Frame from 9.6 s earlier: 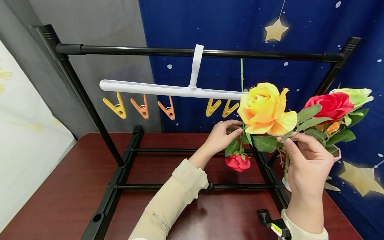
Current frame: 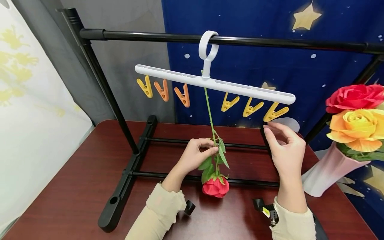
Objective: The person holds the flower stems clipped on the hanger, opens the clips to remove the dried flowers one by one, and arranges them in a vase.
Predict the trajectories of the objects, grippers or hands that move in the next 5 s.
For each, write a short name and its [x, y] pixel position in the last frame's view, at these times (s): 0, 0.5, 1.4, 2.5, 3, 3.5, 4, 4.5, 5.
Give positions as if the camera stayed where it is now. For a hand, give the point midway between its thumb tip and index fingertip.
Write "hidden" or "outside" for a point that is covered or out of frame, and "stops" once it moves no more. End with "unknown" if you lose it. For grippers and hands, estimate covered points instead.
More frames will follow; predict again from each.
red rose with stem: [216, 177] [206, 183] [191, 184] [207, 168] [204, 169] [204, 173] [213, 178] [223, 157] hidden
left hand: [215, 150] [212, 154] [211, 167] [213, 161] [212, 156] [201, 147] [204, 145] [215, 151] unknown
right hand: [264, 125] [238, 140] [213, 154] [217, 160] [223, 160] [233, 163] [248, 169] [263, 157] unknown

